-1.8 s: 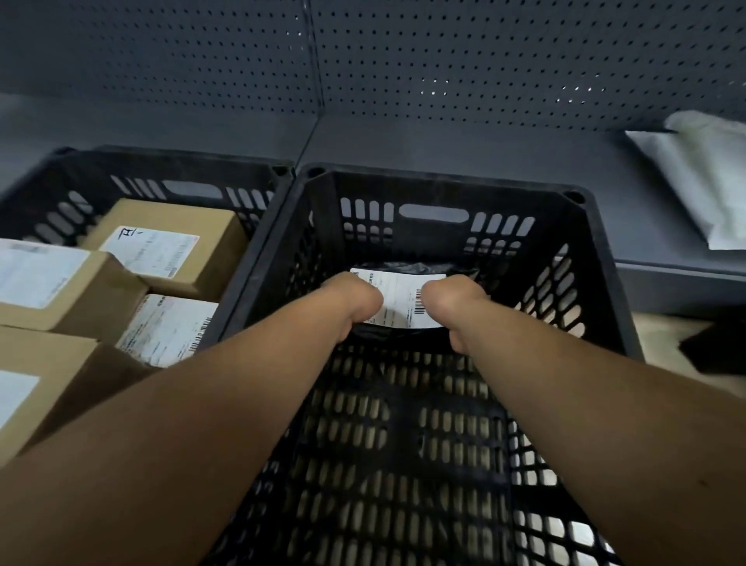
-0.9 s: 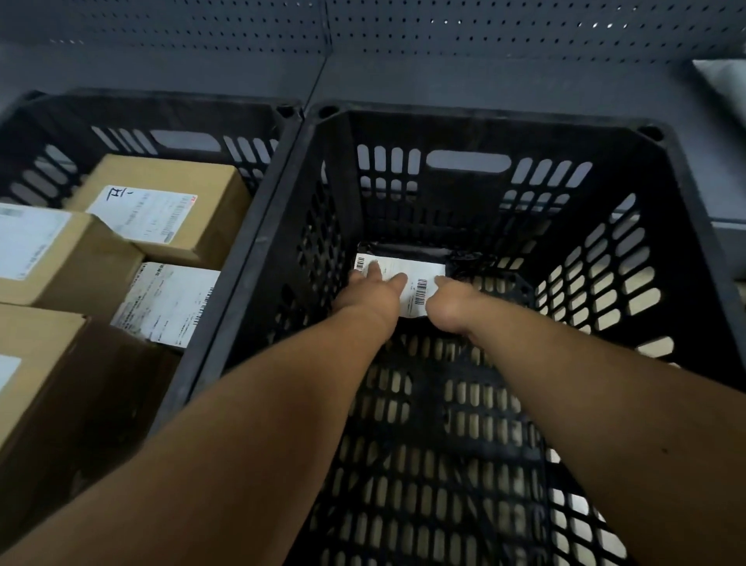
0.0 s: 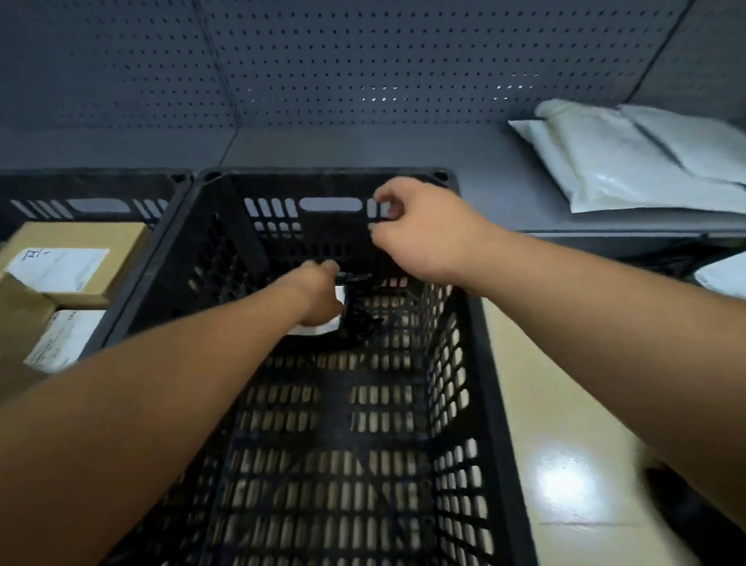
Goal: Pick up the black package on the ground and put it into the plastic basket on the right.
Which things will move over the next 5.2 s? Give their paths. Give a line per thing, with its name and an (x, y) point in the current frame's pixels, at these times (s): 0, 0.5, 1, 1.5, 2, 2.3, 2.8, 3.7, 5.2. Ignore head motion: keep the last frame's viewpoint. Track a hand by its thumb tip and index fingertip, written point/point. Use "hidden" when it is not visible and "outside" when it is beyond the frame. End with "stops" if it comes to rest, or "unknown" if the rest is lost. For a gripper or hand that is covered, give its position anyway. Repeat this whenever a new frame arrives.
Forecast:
black package with white label: hidden hidden outside outside outside outside outside outside (341, 238)
left hand: (339, 301)/(335, 267) (568, 234)/(571, 206) outside outside outside outside outside (683, 380)/(672, 382) (285, 223)/(295, 236)
right hand: (374, 223)/(371, 193) (680, 283)/(666, 235) outside outside outside outside outside outside (413, 234)/(405, 237)

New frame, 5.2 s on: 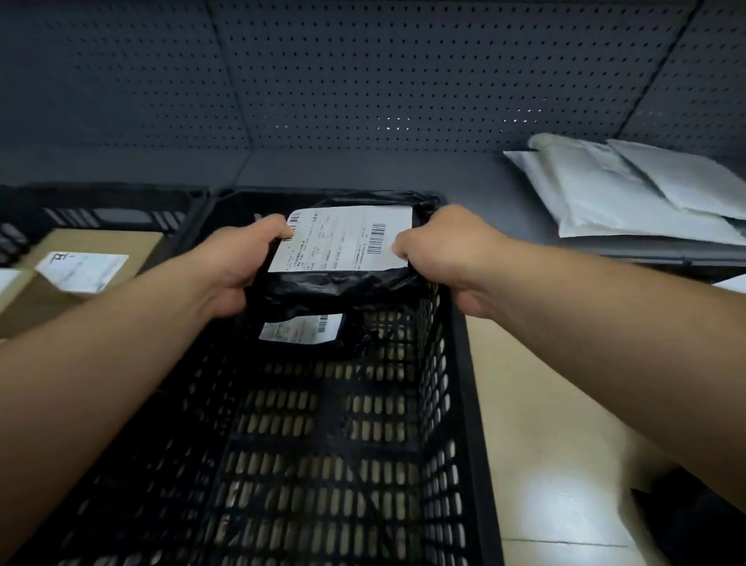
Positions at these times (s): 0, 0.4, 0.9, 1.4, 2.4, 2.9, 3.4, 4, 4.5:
black package with white label: (344, 251) (312, 325) (301, 365) (298, 366) (301, 374) stops
left hand: (294, 235)/(302, 248) (279, 303)/(280, 319) (270, 354)/(271, 353) (270, 397)/(272, 347) (319, 346)/(304, 315) (464, 226)/(445, 215) (639, 365)/(618, 320) outside/(727, 517) outside
right hand: (407, 250)/(400, 252) (344, 315)/(347, 316) (322, 361)/(331, 361) (306, 368)/(321, 344) (351, 277)/(357, 248) (552, 285)/(546, 232) (724, 430)/(710, 370) outside outside

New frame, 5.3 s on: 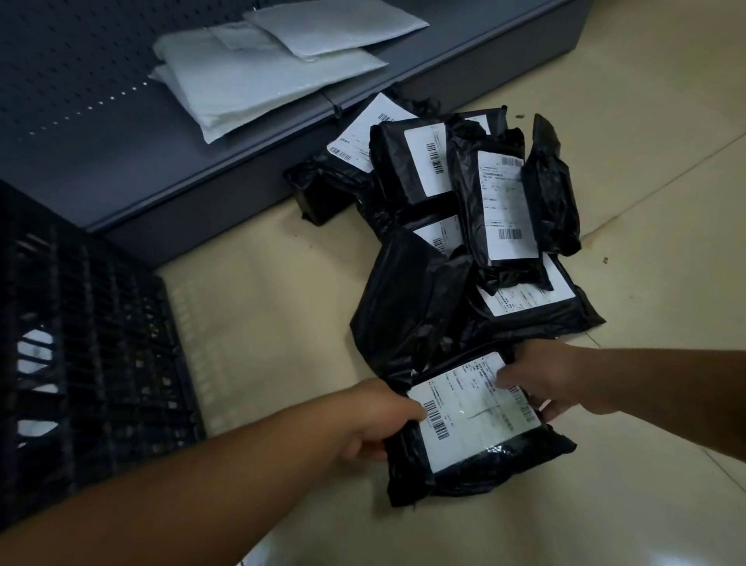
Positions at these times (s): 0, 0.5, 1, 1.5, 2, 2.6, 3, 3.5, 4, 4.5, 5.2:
black package with glossy taped label: (476, 420) (356, 430) (195, 371) outside outside outside outside outside outside (4, 502) outside
left hand: (422, 409)/(425, 408) (287, 415)/(288, 404) (117, 358)/(145, 335) outside outside outside outside outside outside (17, 520)/(42, 473) (14, 356)/outside
right hand: (501, 382)/(504, 393) (406, 399)/(404, 405) (283, 335)/(284, 340) (50, 194)/(56, 207) outside outside outside/(9, 459) outside/(7, 499) (17, 489)/(31, 486) outside/(2, 480) outside

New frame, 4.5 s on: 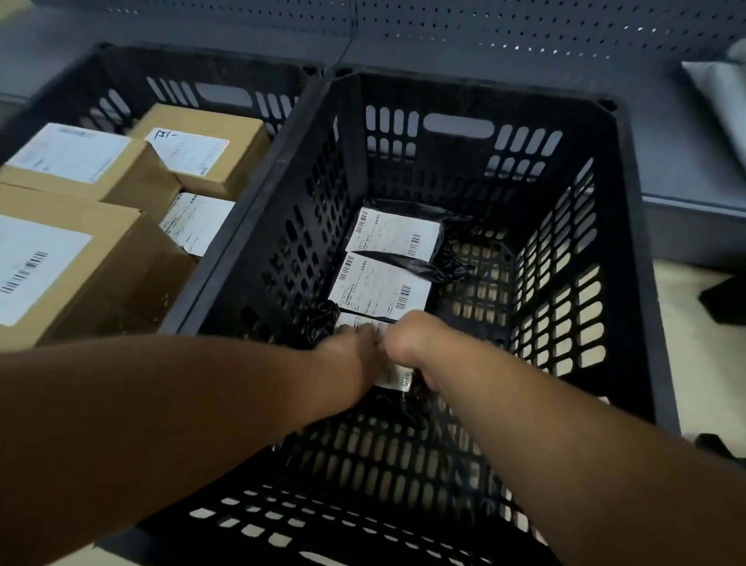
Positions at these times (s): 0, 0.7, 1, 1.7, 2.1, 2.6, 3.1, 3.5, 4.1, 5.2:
black plastic mailer package: outside outside outside outside outside outside outside outside outside (519, 131)
left hand: (359, 373)/(379, 346) (518, 281)/(495, 279) (661, 187)/(651, 183) outside outside/(742, 451) outside/(711, 476) outside outside outside (441, 128)/(442, 126)
right hand: (393, 341)/(392, 346) (644, 217)/(628, 210) outside outside outside outside outside outside outside (588, 135)/(592, 133)

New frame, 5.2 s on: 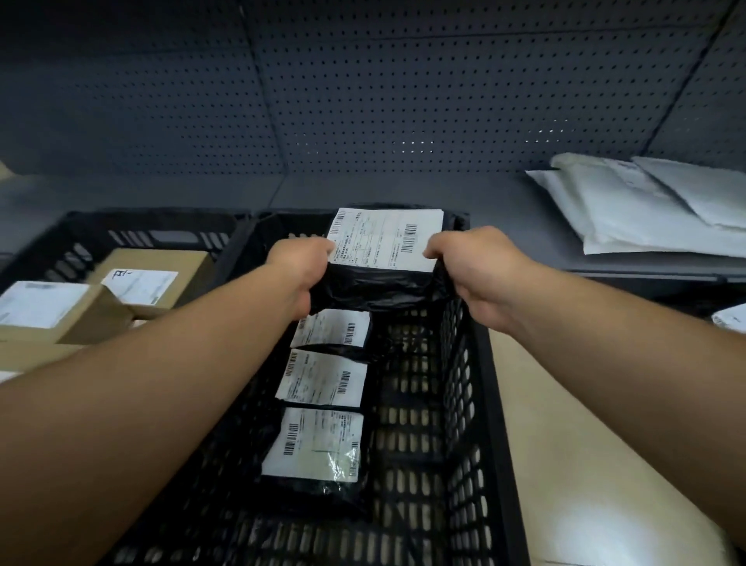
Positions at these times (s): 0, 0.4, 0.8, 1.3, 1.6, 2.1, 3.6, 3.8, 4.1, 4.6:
black plastic mailer package: (385, 251) (349, 286) (333, 302) (334, 313) (334, 314) (335, 314) (360, 317) (360, 317) (360, 317) hidden
left hand: (335, 252)/(338, 248) (310, 289)/(318, 288) (317, 317)/(297, 285) (299, 336)/(306, 309) (298, 340)/(316, 313) (301, 346)/(317, 311) (688, 320)/(671, 278) outside outside outside
right hand: (427, 251)/(432, 248) (375, 278)/(394, 272) (362, 315)/(356, 312) (360, 338)/(361, 314) (365, 339)/(362, 320) (370, 349)/(371, 316) outside outside outside outside

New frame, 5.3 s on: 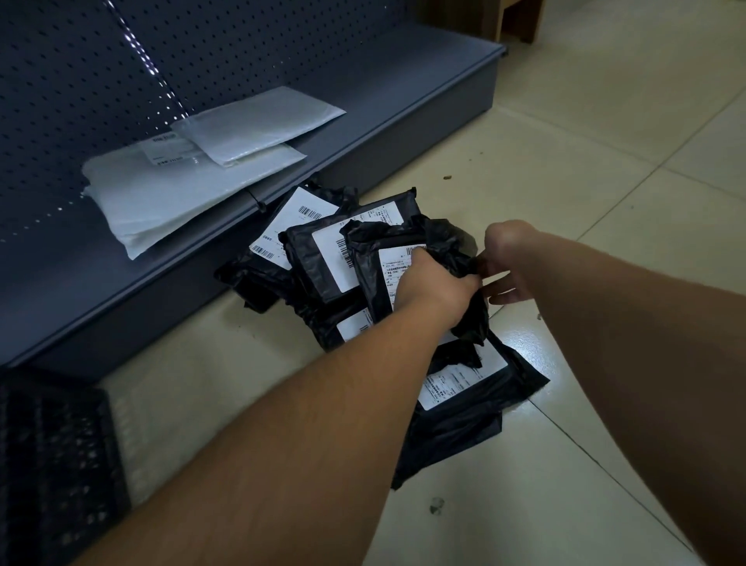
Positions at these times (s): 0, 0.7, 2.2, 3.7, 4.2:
black plastic mailer package: (469, 286) (433, 213) (55, 274) outside outside
left hand: (479, 272)/(438, 261) (396, 216)/(414, 190) outside outside outside
right hand: (495, 251)/(475, 274) (492, 217)/(469, 228) (132, 239)/(132, 218) outside outside

